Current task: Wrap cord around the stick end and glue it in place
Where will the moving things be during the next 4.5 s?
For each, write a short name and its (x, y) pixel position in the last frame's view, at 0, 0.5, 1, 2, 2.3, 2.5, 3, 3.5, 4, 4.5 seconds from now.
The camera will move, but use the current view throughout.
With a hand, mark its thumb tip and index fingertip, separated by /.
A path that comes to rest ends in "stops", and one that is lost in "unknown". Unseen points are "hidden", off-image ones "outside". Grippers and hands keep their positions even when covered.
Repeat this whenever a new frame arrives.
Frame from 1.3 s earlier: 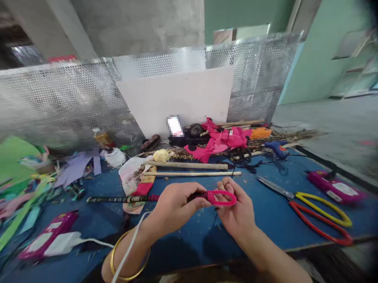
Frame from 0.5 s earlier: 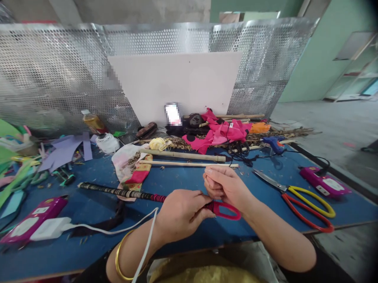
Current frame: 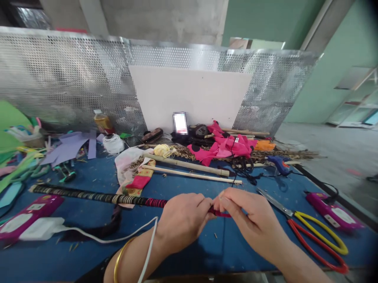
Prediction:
cord-wrapped stick with pink loop: (142, 201) (139, 208) (138, 209) (140, 200) (141, 200) (141, 202) (142, 209) (139, 216) (135, 213) (130, 210)
black cord: (234, 179) (231, 188) (231, 190) (233, 187) (234, 190) (234, 192) (238, 188) (236, 191) (238, 219) (224, 202)
left hand: (213, 213)/(209, 212) (213, 209)/(209, 206) (215, 206)/(211, 202) (213, 196)/(209, 193) (211, 197)/(207, 197) (211, 201)/(208, 202) (211, 213)/(211, 212) (211, 226)/(208, 230) (211, 209)/(211, 200) (211, 201)/(213, 187)
right hand: (223, 200)/(220, 214) (228, 233)/(226, 248) (230, 230)/(227, 244) (229, 199)/(226, 215) (216, 209)/(212, 212) (214, 210)/(210, 215) (218, 207)/(219, 217) (216, 214)/(218, 224) (257, 239)/(247, 249) (220, 206)/(220, 204)

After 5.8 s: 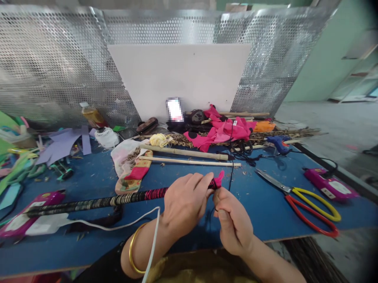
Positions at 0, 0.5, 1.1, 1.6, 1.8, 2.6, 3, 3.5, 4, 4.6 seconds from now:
cord-wrapped stick with pink loop: (137, 197) (144, 191) (147, 190) (148, 189) (149, 191) (151, 207) (148, 202) (147, 202) (148, 201) (141, 200)
black cord: (231, 181) (235, 179) (241, 180) (245, 180) (241, 177) (225, 194) (231, 180) (231, 182) (235, 197) (246, 173)
left hand: (210, 190)/(212, 176) (213, 186)/(216, 180) (212, 182)/(217, 178) (214, 177)/(216, 177) (214, 180)/(218, 179) (220, 213)/(218, 209) (217, 201)/(224, 195) (219, 197)/(218, 190) (219, 194)/(221, 187) (221, 187)/(226, 181)
right hand: (220, 215)/(215, 221) (227, 209)/(223, 215) (231, 215)/(222, 222) (251, 189)/(249, 207) (237, 182)/(242, 192) (220, 180)/(230, 193) (227, 214)/(228, 224) (233, 238)/(230, 253) (229, 241)/(224, 255) (235, 219)/(229, 231)

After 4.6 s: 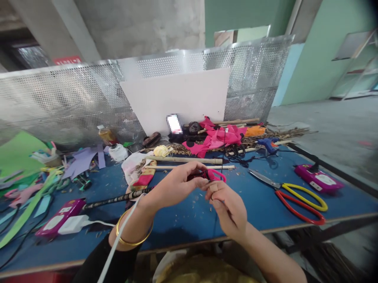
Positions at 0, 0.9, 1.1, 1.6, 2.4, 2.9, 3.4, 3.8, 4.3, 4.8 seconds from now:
cord-wrapped stick with pink loop: (146, 191) (153, 189) (153, 189) (155, 186) (160, 197) (153, 198) (153, 195) (153, 193) (155, 191) (158, 191)
black cord: (221, 167) (224, 172) (222, 172) (222, 172) (214, 188) (218, 167) (226, 176) (217, 191) (217, 189) (220, 174)
left hand: (206, 179)/(211, 175) (209, 177)/(213, 180) (209, 174)/(212, 181) (211, 177)/(208, 182) (219, 204)/(214, 200) (213, 197)/(214, 195) (211, 191)/(213, 185) (211, 186)/(212, 179) (211, 182)/(212, 174) (211, 185)/(215, 179)
right hand: (215, 201)/(209, 209) (233, 202)/(224, 209) (229, 202)/(222, 210) (207, 200)/(203, 203) (213, 184)/(214, 191) (215, 189)/(216, 197) (220, 198)/(219, 203) (221, 200)/(217, 203) (220, 201)/(216, 203) (220, 195)/(213, 196)

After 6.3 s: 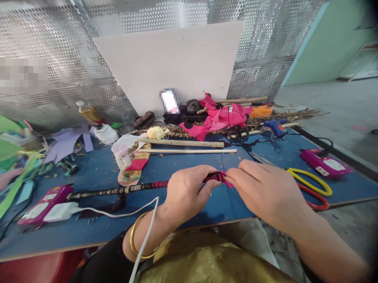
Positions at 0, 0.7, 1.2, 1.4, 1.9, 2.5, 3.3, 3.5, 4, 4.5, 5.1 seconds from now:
cord-wrapped stick with pink loop: (149, 186) (151, 184) (151, 183) (150, 184) (150, 183) (150, 177) (150, 174) (149, 174) (142, 176) (136, 177) (128, 179)
black cord: (245, 153) (227, 155) (227, 155) (227, 160) (229, 166) (234, 164) (215, 175) (215, 175) (217, 178) stops
left hand: (218, 181)/(219, 176) (219, 180)/(217, 173) (219, 180)/(217, 173) (217, 179)/(217, 169) (217, 181)/(217, 172) (213, 169)/(215, 165) (215, 163)/(209, 170) (215, 161)/(208, 171) (222, 160)/(207, 174) (223, 158)/(215, 171) (223, 159)/(215, 172)
right hand: (232, 181)/(232, 186) (251, 161)/(250, 180) (249, 165)/(247, 186) (230, 195)/(227, 210) (215, 209)/(212, 221) (219, 201)/(211, 204) (218, 205)/(213, 210) (235, 194)/(228, 205) (234, 167)/(240, 179) (233, 174)/(240, 182) (228, 167)/(236, 178)

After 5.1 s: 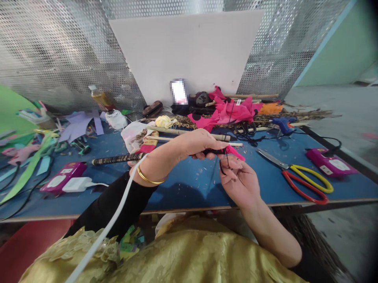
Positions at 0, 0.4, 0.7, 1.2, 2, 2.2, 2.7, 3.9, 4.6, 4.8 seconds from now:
cord-wrapped stick with pink loop: (142, 156) (156, 165) (159, 167) (157, 170) (152, 163) (152, 163) (154, 163) (157, 161) (155, 154) (155, 154)
black cord: (221, 167) (218, 143) (220, 137) (230, 139) (223, 165) (225, 168) (234, 169) (239, 151) (227, 166) (225, 161)
left hand: (231, 146)/(221, 158) (226, 167)/(211, 177) (222, 175)/(210, 183) (220, 179)/(215, 188) (219, 158)/(220, 155) (220, 158)/(219, 152) (221, 159)/(220, 152) (222, 154)/(225, 149) (226, 143)/(220, 143) (227, 141)/(221, 148)
right hand: (234, 156)/(241, 166) (222, 146)/(228, 152) (217, 145)/(227, 152) (214, 149)/(223, 165) (226, 174)/(226, 180) (231, 174)/(228, 181) (242, 170)/(236, 184) (225, 167)/(227, 176) (233, 191)/(226, 196) (234, 205)/(226, 213)

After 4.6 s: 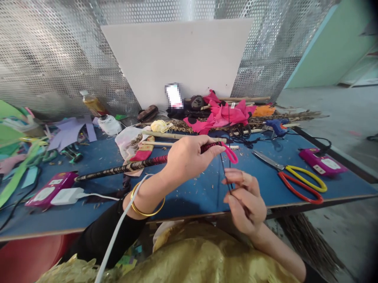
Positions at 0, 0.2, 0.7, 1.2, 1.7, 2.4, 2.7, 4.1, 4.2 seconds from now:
cord-wrapped stick with pink loop: (151, 161) (151, 162) (151, 166) (155, 178) (155, 178) (153, 167) (151, 167) stops
black cord: (224, 171) (223, 166) (221, 172) (224, 132) (234, 135) (221, 179) (219, 176) (234, 142) (232, 145)
left hand: (223, 147)/(217, 148) (223, 146)/(218, 153) (229, 153)/(214, 166) (223, 177)/(214, 192) (222, 180)/(220, 184) (212, 162)/(215, 161) (211, 159)/(212, 165) (214, 156)/(217, 149) (212, 155)/(214, 150)
right hand: (231, 197)/(225, 203) (234, 212)/(226, 221) (241, 166)/(240, 183) (215, 141)/(224, 152) (204, 152)/(214, 169) (224, 191)/(221, 194) (221, 195)/(220, 202) (231, 168)/(226, 189) (227, 168)/(223, 188)

